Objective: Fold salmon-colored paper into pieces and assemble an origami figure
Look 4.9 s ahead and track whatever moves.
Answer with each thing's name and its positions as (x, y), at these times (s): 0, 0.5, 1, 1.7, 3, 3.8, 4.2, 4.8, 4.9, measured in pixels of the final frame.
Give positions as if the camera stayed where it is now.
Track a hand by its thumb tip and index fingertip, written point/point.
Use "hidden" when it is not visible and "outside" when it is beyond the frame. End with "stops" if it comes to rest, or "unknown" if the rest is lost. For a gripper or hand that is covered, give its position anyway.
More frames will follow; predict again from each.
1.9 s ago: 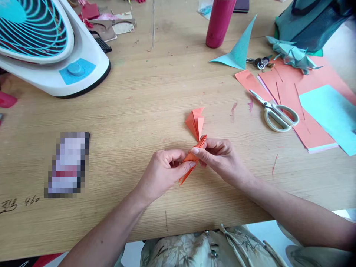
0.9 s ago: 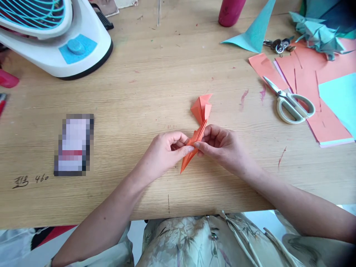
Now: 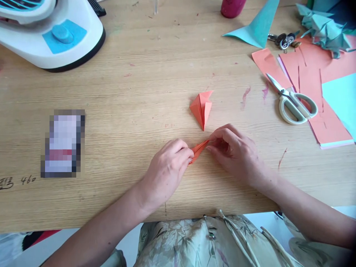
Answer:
left hand: (190, 156)/(193, 161) (192, 162)/(195, 161) (190, 163)/(195, 157) (189, 167)/(195, 162) (189, 169)/(193, 163) (188, 168)/(192, 163) (187, 170)/(196, 158) stops
right hand: (213, 147)/(210, 144) (209, 145)/(212, 141) (212, 143)/(214, 142) (207, 152)/(204, 152) (202, 152)/(202, 158) (204, 160)/(203, 167) (208, 164)/(203, 169) (204, 153)/(201, 161) (203, 152)/(200, 160)

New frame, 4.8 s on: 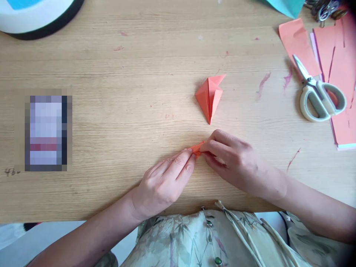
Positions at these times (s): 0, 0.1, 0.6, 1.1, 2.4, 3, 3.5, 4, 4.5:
right hand: (209, 151)/(204, 160) (208, 150)/(204, 158) (206, 150)/(201, 157) (206, 155)/(205, 164) (214, 177)/(201, 160) (217, 171)/(201, 159) (226, 182)/(211, 171) (213, 177)/(203, 162) (214, 175)/(202, 162)

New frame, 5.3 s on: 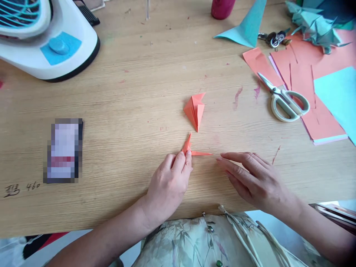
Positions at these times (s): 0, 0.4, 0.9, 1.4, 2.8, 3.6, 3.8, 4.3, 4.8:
left hand: (185, 166)/(190, 152) (183, 163)/(189, 158) (185, 153)/(189, 152) (185, 153)/(184, 152) (187, 151)/(185, 153) (182, 153)/(183, 159) (181, 155)/(182, 161) (181, 155)/(187, 156) (182, 161)/(186, 158)
right hand: (231, 171)/(220, 162) (200, 176)/(188, 165) (197, 171)/(187, 163) (200, 171)/(187, 160) (203, 170)/(185, 159) (203, 169)/(187, 159) (203, 170)/(187, 160) (201, 170)/(189, 158) (201, 170)/(190, 161)

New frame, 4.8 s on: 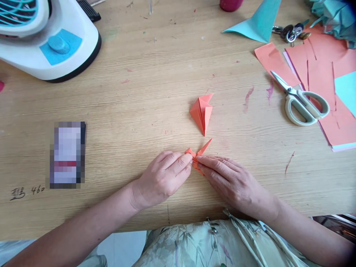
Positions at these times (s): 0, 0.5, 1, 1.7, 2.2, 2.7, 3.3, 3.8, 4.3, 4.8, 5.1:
salmon origami piece with long thin points: (195, 157) (195, 157) (194, 157) (194, 157) (195, 159) (194, 158) (194, 155) (198, 163) (198, 160) (203, 153) (208, 158)
left hand: (188, 168)/(192, 164) (191, 165)/(193, 164) (188, 170)/(192, 166) (189, 176)/(193, 163) (189, 178)/(193, 164) (199, 184)/(193, 163) (200, 182)/(193, 163) (191, 162)/(191, 165) (191, 161)/(186, 151) (206, 159)/(194, 159) (203, 160)/(205, 165)
right hand: (209, 177)/(197, 167) (210, 178)/(196, 166) (211, 177)/(192, 163) (210, 177)/(194, 164) (208, 175)/(194, 163) (206, 174)/(196, 162) (207, 175)/(198, 165) (200, 158)/(202, 154) (203, 161)/(200, 155) (205, 159)/(206, 145) (211, 159)/(212, 160)

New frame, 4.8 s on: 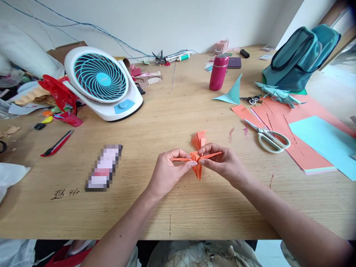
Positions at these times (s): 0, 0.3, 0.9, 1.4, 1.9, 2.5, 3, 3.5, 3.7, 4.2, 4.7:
salmon origami piece with long thin points: (196, 160) (198, 161) (198, 169) (194, 160) (193, 159) (192, 160) (191, 161) (194, 161) (193, 161) (194, 162) (192, 160)
left hand: (198, 163)/(191, 164) (196, 163)/(196, 163) (192, 171)/(198, 171) (194, 162)/(191, 165) (194, 160)/(192, 160) (194, 160)/(193, 162) (191, 158)/(192, 163) (191, 158)/(191, 165) (193, 158)/(191, 164) (196, 161)/(191, 163) (193, 158)/(190, 159)
right hand: (197, 162)/(199, 157) (201, 162)/(201, 163) (202, 169)/(198, 169) (194, 165)/(198, 164) (193, 162)/(198, 163) (191, 164)/(199, 165) (189, 164)/(196, 163) (190, 166)/(197, 164) (189, 165)/(197, 165) (192, 165)/(199, 166) (193, 163)/(198, 164)

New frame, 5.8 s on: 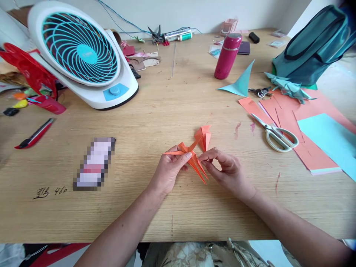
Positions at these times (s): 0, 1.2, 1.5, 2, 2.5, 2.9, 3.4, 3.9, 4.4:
left hand: (195, 153)/(191, 154) (198, 160)/(194, 162) (198, 158)/(194, 161) (197, 159)/(193, 161) (198, 158)/(194, 160) (197, 159)/(193, 162) (200, 163)/(194, 162) stops

